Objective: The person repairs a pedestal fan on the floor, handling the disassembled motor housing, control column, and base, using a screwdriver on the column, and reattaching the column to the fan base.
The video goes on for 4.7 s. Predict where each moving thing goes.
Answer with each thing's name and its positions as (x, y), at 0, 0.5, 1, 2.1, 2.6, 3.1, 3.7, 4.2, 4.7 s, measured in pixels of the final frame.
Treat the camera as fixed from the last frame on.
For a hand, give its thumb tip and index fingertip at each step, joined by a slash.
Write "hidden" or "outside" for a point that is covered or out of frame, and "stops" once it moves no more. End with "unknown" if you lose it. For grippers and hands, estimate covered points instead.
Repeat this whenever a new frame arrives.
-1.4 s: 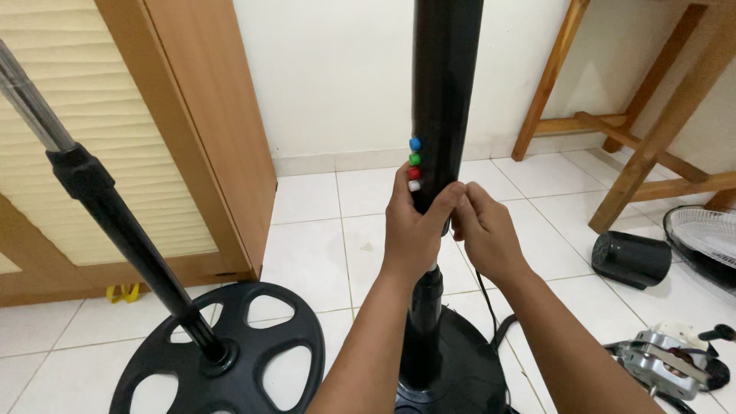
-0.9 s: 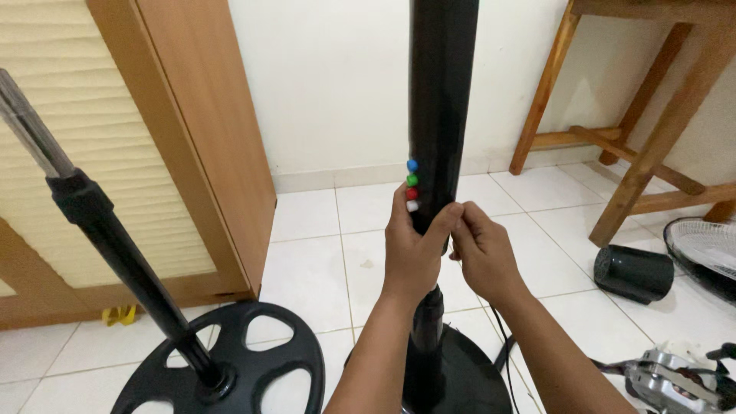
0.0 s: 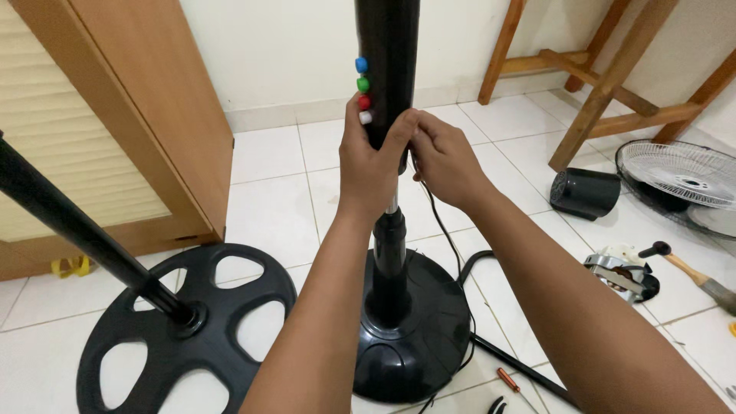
black fan control column with colored buttons: (388, 58) (395, 55) (405, 57) (373, 47) (356, 85) (356, 85) (365, 25) (377, 32) (371, 35)
orange-handled screwdriver: (513, 385) (513, 385) (513, 385) hidden (549, 408) (557, 340) (573, 188) (544, 136) (567, 146)
left hand: (425, 85)/(394, 66) (428, 82)/(395, 61) (425, 102)/(393, 80) (415, 116)/(340, 72) (533, 297)/(512, 292) (384, 280)/(368, 287) (401, 121)/(358, 93) (423, 127)/(390, 110) (430, 125)/(384, 113)
right hand: (415, 128)/(402, 137) (416, 122)/(403, 135) (418, 131)/(404, 141) (457, 185)/(453, 202) (491, 369)/(497, 375) (474, 324)/(452, 294) (517, 181)/(541, 151) (525, 138)/(556, 122) (532, 148)/(564, 133)

